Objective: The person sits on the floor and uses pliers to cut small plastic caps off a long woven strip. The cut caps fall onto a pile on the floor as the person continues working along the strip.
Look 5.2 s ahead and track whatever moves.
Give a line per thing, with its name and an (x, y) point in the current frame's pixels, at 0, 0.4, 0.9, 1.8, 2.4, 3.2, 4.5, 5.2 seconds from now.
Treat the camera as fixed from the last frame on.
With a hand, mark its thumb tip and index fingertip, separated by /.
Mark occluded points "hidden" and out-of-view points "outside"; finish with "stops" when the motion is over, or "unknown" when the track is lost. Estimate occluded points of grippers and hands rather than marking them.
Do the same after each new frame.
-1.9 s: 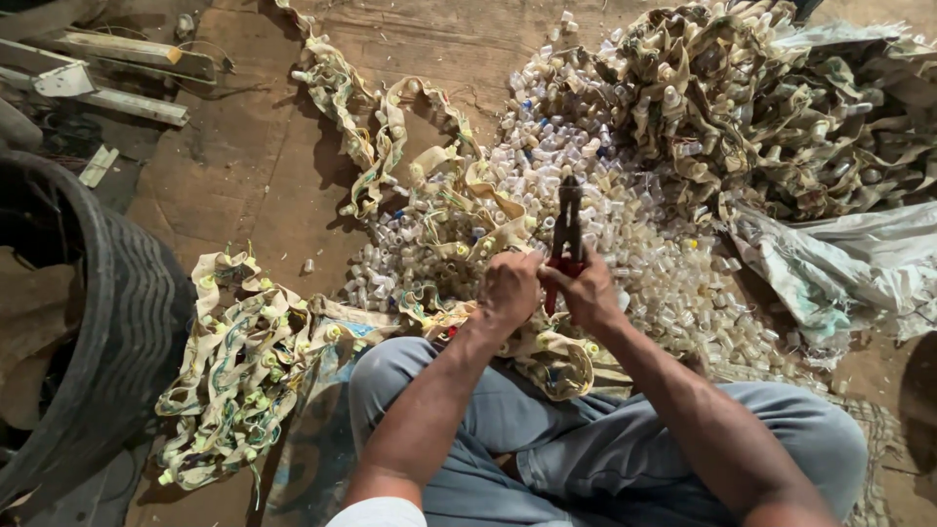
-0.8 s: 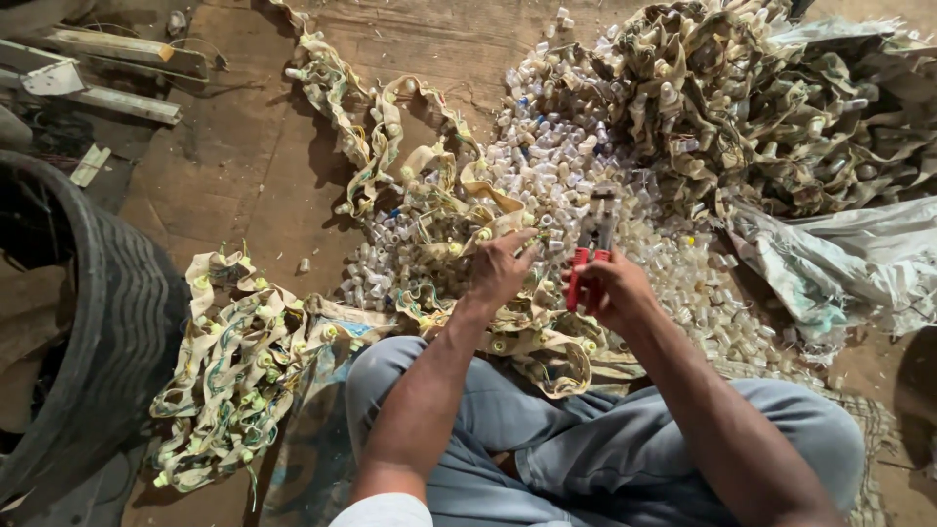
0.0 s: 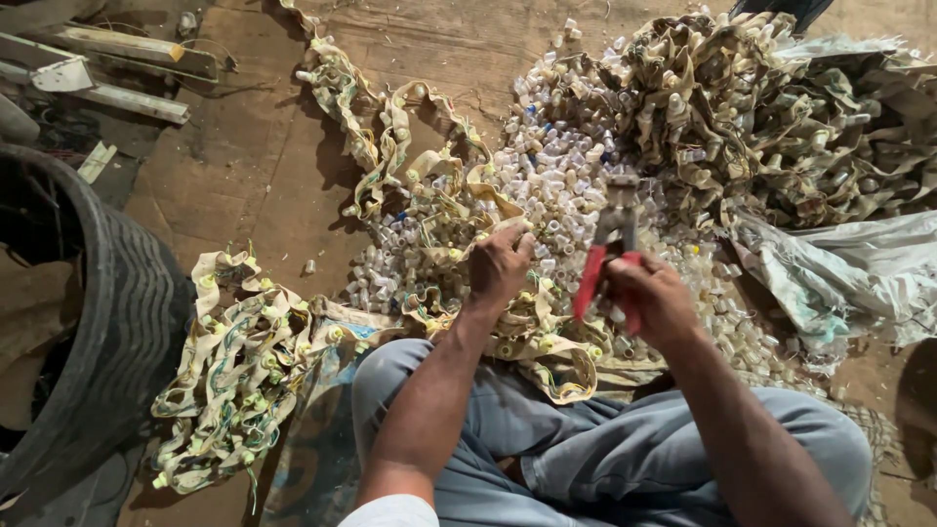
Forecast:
red-handled pliers: (613, 249) (591, 261) (566, 276) (565, 277) (575, 282) (596, 250) (587, 26) (642, 272)
long beige woven strip with caps: (486, 222) (492, 223) (494, 224) (495, 226) (493, 224) (506, 223) (563, 194) (545, 236)
left hand: (528, 238)/(522, 225) (522, 230)/(520, 220) (525, 233)/(521, 224) (525, 241)/(524, 231) (526, 237)/(522, 225) (506, 248)/(513, 219) (527, 305)/(529, 315) (514, 263)/(528, 251)
right hand: (615, 266)/(602, 253) (598, 304)/(591, 291) (595, 318)/(591, 307) (586, 319)/(582, 303) (571, 292)/(574, 308) (592, 273)/(574, 266) outside (629, 287)/(630, 280)

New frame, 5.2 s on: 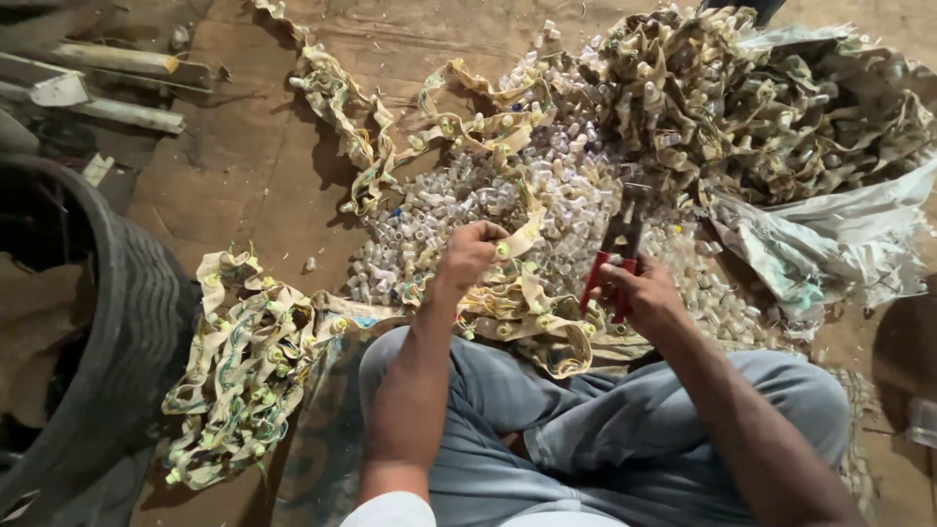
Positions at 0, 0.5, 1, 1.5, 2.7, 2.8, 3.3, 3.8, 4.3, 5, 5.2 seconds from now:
red-handled pliers: (618, 252) (574, 260) (600, 228) (597, 277) (565, 274) (568, 275) (569, 269) (569, 280) (566, 271) (555, 270) (553, 275)
long beige woven strip with caps: (524, 222) (520, 216) (525, 219) (527, 222) (529, 209) (528, 209) (530, 208) (530, 206) (501, 212) (500, 205) (495, 202)
left hand: (497, 251)/(509, 239) (517, 231)/(498, 213) (557, 254)/(547, 269) (513, 232)/(501, 222) (521, 229)/(521, 226) (520, 228)/(520, 225) (524, 226)/(521, 213) (523, 222)/(528, 199) (525, 227)/(522, 219) (521, 221)/(514, 219) (505, 213)/(503, 213)
right hand: (607, 266)/(607, 260) (566, 275)/(565, 284) (588, 254)/(584, 249) (604, 304)/(602, 294) (588, 317)/(585, 299) (594, 307)/(586, 283) (592, 295)/(586, 268) (575, 316)/(567, 311) (573, 306)/(566, 281) (571, 306)/(576, 302) (563, 301)/(576, 301)

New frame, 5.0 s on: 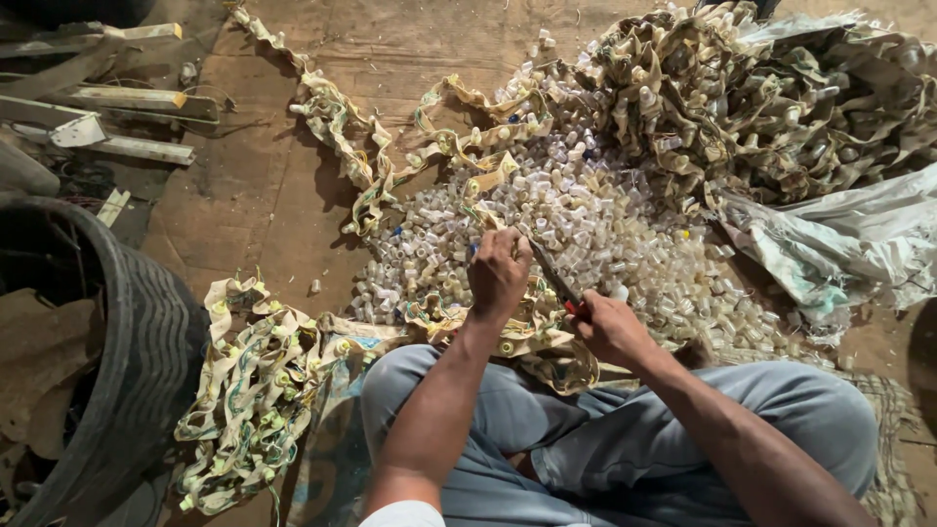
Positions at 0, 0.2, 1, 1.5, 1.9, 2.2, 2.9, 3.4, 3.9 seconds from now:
red-handled pliers: (558, 284) (556, 290) (577, 279) (566, 287) (563, 287) (563, 283) (566, 283) (576, 283) (606, 247)
long beige woven strip with caps: (496, 224) (492, 221) (495, 225) (501, 224) (499, 225) (500, 224) (487, 234) (520, 231) (561, 261)
left hand: (520, 237)/(514, 235) (504, 231)/(503, 230) (506, 231)/(504, 221) (521, 240)/(518, 228) (525, 245)/(525, 233) (526, 242)/(523, 232) (492, 244)/(476, 235) (509, 260)/(518, 233) (555, 282)/(554, 260)
right hand: (576, 320)/(581, 316) (568, 316)/(581, 315) (584, 319)/(566, 296) (568, 323)/(575, 315) (572, 326)/(572, 313) (557, 313)/(565, 308) (564, 310)/(556, 301) (568, 308)/(564, 297) (581, 269)/(598, 246)

